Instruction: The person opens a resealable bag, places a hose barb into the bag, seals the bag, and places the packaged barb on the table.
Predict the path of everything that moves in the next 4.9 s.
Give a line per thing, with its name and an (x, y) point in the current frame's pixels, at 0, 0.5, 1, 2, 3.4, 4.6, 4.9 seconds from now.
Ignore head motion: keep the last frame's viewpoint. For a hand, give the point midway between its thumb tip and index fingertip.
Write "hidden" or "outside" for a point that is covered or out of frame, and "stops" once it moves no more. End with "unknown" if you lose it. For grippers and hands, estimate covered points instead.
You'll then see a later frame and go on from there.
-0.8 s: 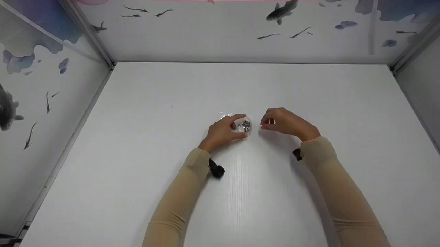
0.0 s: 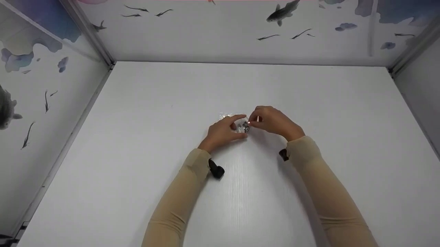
clear resealable bag with metal parts: (240, 126) (239, 126) (239, 126) (241, 128) (236, 134) (245, 127) (247, 126)
left hand: (250, 126) (249, 126) (250, 126) (245, 115) (244, 121) (237, 115) (239, 114)
right hand: (252, 126) (249, 126) (249, 126) (251, 143) (246, 145) (264, 120) (268, 115)

